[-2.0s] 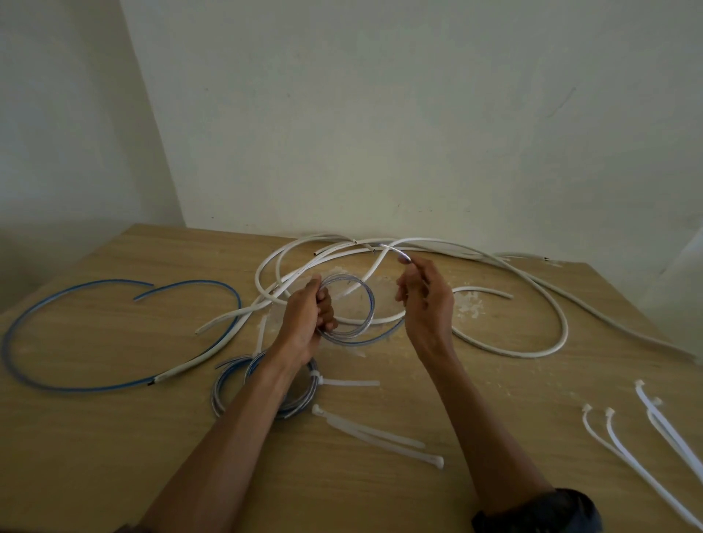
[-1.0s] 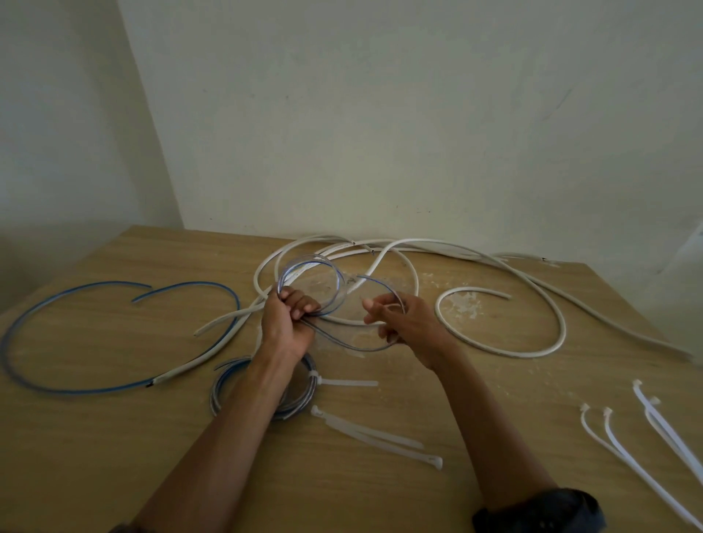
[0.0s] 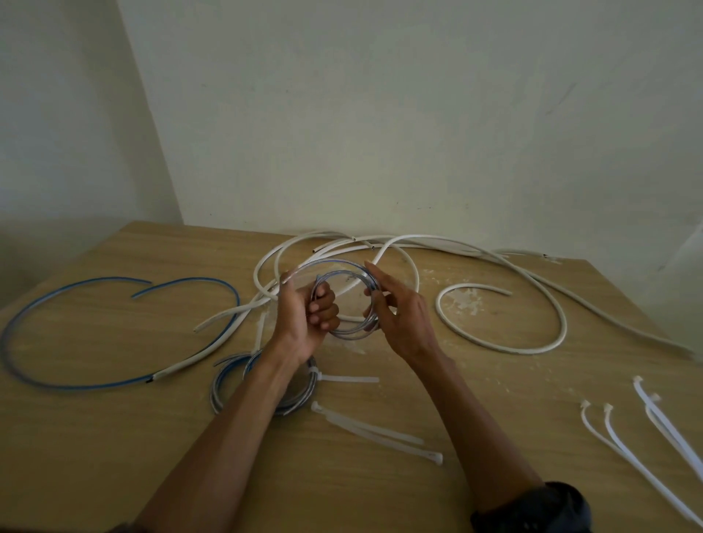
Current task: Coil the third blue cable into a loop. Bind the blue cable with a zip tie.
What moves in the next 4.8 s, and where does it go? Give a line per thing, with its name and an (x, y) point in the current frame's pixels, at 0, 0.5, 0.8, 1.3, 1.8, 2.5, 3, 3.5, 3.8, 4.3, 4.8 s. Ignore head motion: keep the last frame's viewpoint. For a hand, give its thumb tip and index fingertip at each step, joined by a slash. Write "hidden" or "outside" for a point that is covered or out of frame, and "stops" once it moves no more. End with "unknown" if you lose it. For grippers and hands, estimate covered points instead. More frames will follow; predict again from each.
blue and silver cable: (343, 299) (355, 307) (358, 336) (357, 337) (348, 329) (339, 323) (352, 336) (353, 332) (368, 346) (375, 370) (368, 355)
white zip tie: (383, 441) (383, 441) (383, 441) (383, 441) (383, 441) (389, 417) (402, 293) (426, 278) (417, 291) (381, 297) (352, 285)
left hand: (302, 270)/(318, 297) (333, 282)/(334, 294) (346, 277)/(356, 314) (339, 287)/(353, 294) (324, 276)/(327, 291) (306, 280)/(311, 293) (331, 291)/(334, 298) (325, 283)/(330, 296) (349, 297)/(353, 306) (371, 313)/(374, 333) (359, 296)/(362, 315)
right hand: (378, 290)/(369, 263) (382, 284)/(381, 264) (365, 283)/(352, 279) (351, 290)/(349, 289) (378, 278)/(363, 289) (348, 406)/(348, 401) (410, 287)/(409, 278) (457, 278)/(458, 278) (437, 284)/(434, 281) (384, 292)/(384, 283) (386, 299)/(380, 281)

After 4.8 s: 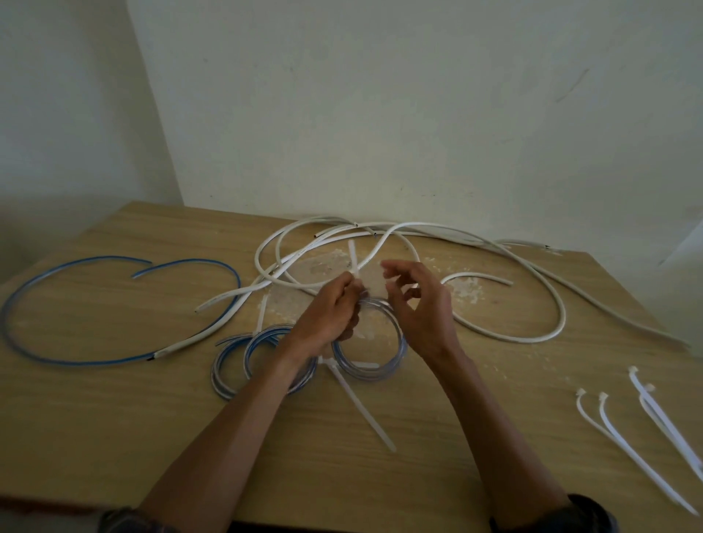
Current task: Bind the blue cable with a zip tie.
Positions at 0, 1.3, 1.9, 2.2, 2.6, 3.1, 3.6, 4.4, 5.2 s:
blue and silver cable: (369, 339) (374, 336) (371, 333) (376, 331) (379, 340) (378, 353) (379, 356) (385, 361) (389, 356)
white zip tie: (355, 269) (386, 280) (382, 289) (383, 296) (387, 307) (392, 308) (389, 305) (394, 285) (402, 277)
left hand: (361, 281)/(364, 299) (379, 282)/(384, 286) (384, 284)/(383, 290) (379, 285)/(384, 291) (389, 289)/(397, 294) (388, 300)/(393, 319) (394, 292)/(403, 310) (390, 299)/(394, 328) (391, 298)/(394, 327)
right hand: (389, 284)/(383, 266) (392, 280)/(383, 280) (383, 286)/(378, 294) (385, 287)/(385, 278) (389, 288)/(388, 282) (401, 283)/(400, 279) (395, 283)/(395, 274) (385, 287)/(381, 294) (401, 267)/(391, 278)

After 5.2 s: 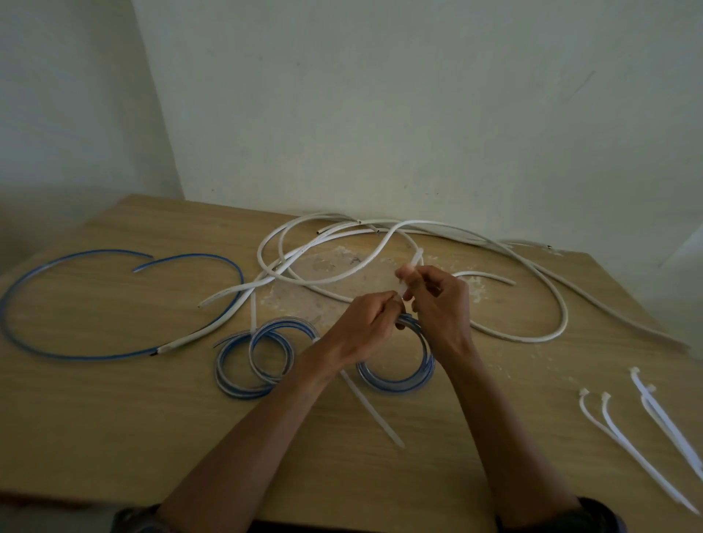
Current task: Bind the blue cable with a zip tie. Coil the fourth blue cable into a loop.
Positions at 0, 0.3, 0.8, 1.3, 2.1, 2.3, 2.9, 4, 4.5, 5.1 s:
blue and silver cable: (395, 354) (379, 348) (398, 347) (397, 338) (397, 321) (366, 319) (267, 347) (249, 352) (254, 349) (254, 349)
blue cable: (104, 289) (104, 289) (104, 289) (104, 289) (104, 289) (104, 289) (104, 289) (77, 286) (204, 233) (413, 183)
white zip tie: (410, 275) (366, 260) (409, 267) (393, 264) (397, 254) (375, 255) (293, 295) (274, 295) (271, 305) (271, 305)
left hand: (398, 296)/(401, 325) (374, 275)/(381, 302) (399, 287)/(403, 317) (384, 279)/(388, 305) (378, 271)/(386, 300) (349, 262)/(352, 293) (236, 284)/(248, 294) (155, 303)/(146, 303) (229, 226)/(219, 219) (275, 223)/(266, 234)
right hand: (409, 265)/(398, 276) (381, 283)/(372, 283) (403, 271)/(397, 274) (405, 269)/(393, 281) (406, 275)/(401, 278) (378, 282)/(374, 279) (286, 312)/(290, 318) (280, 317)/(286, 320) (297, 264)/(324, 212) (453, 195)/(435, 208)

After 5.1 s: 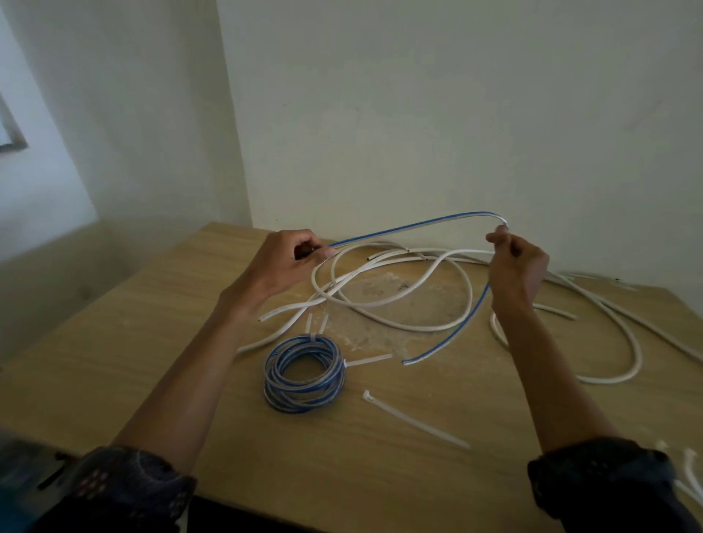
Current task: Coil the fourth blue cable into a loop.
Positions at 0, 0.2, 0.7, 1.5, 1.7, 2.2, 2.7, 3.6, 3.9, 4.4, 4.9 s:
blue cable: (461, 215) (414, 187) (404, 157) (404, 226) (404, 232) (387, 255) (377, 245) (416, 280) (417, 290) (405, 262) (402, 293)
left hand: (332, 251)/(323, 260) (315, 225)/(311, 243) (308, 98)/(322, 126) (447, 231)/(441, 252) (435, 224)/(444, 253) (345, 216)/(358, 203) (323, 204)/(341, 207) (350, 251)/(348, 274) (365, 257)/(364, 286) (367, 252)/(385, 268) (363, 258)/(376, 275)
right hand: (503, 226)/(485, 238) (499, 240)/(480, 252) (422, 245)/(395, 273) (431, 263)/(426, 274) (438, 245)/(430, 262) (434, 310)/(425, 312) (469, 284)/(475, 313) (515, 283)/(506, 285) (509, 263)/(490, 258) (380, 301)/(382, 292) (429, 272)/(418, 249)

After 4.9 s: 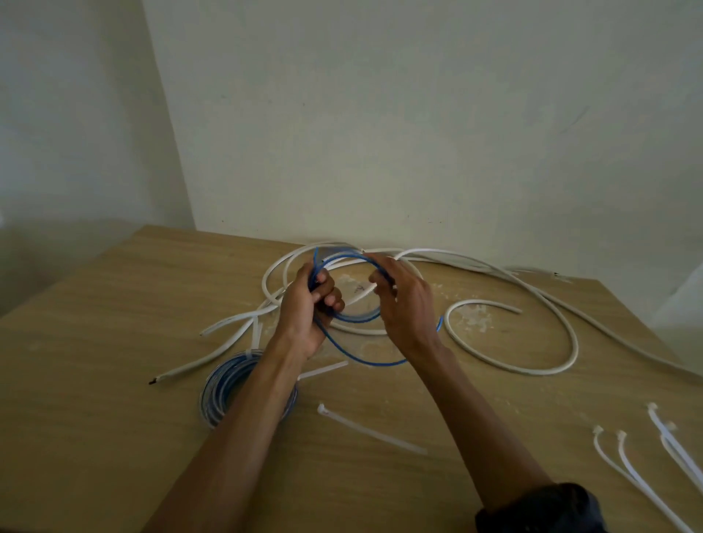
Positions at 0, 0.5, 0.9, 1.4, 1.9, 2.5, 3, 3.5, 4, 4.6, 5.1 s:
blue cable: (354, 299) (359, 310) (326, 276) (352, 275) (363, 289) (374, 311) (370, 326) (370, 317) (339, 282) (356, 294) (373, 324)
left hand: (313, 263)/(326, 280) (323, 257)/(333, 290) (277, 255)/(295, 280) (314, 267)/(321, 282) (328, 270)/(341, 286) (346, 286)/(355, 308) (349, 283)/(347, 314) (329, 274)/(337, 302) (291, 274)/(304, 293) (319, 276)/(333, 282) (344, 278)/(356, 311)
right hand: (382, 276)/(370, 252) (391, 279)/(373, 261) (345, 325)/(360, 367) (404, 290)/(408, 281) (399, 296)/(398, 265) (403, 294)/(397, 279) (387, 306)/(383, 268) (404, 293)/(398, 283) (374, 311)/(359, 313) (409, 294)/(388, 297) (400, 308)/(388, 269)

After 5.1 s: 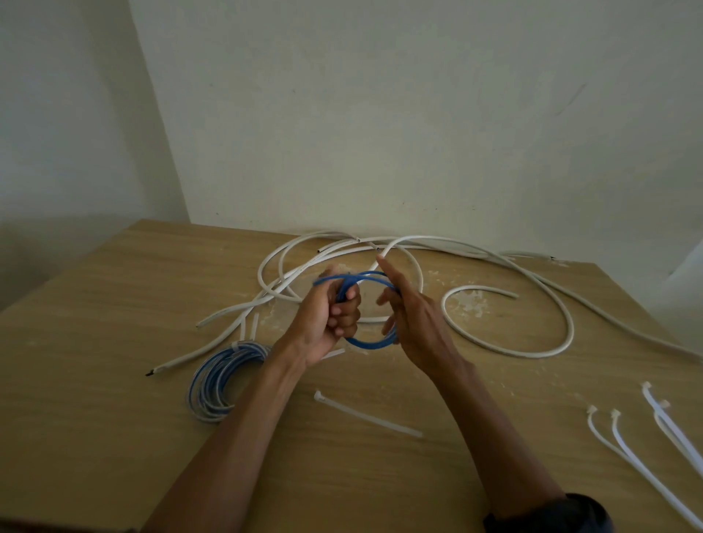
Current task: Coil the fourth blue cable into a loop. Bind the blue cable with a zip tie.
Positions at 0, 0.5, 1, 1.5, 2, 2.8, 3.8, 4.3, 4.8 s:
blue cable: (368, 311) (376, 326) (371, 341) (370, 345) (368, 344) (329, 311) (322, 307) (322, 304) (349, 325)
white zip tie: (367, 416) (367, 416) (367, 416) (367, 416) (367, 416) (357, 384) (350, 364) (362, 296) (332, 327)
left hand: (337, 266)/(350, 299) (360, 282)/(365, 307) (352, 287)/(368, 282) (358, 289)/(369, 295) (359, 282)/(359, 323) (296, 269)/(309, 302) (282, 266)/(300, 300) (275, 270)/(299, 301) (322, 276)/(335, 309)
right hand: (394, 295)/(382, 256) (376, 299)/(372, 265) (368, 293)/(362, 287) (373, 294)/(375, 298) (374, 286)/(375, 293) (359, 385)/(357, 379) (339, 357)/(336, 341) (393, 278)/(403, 273) (339, 330)/(337, 318)

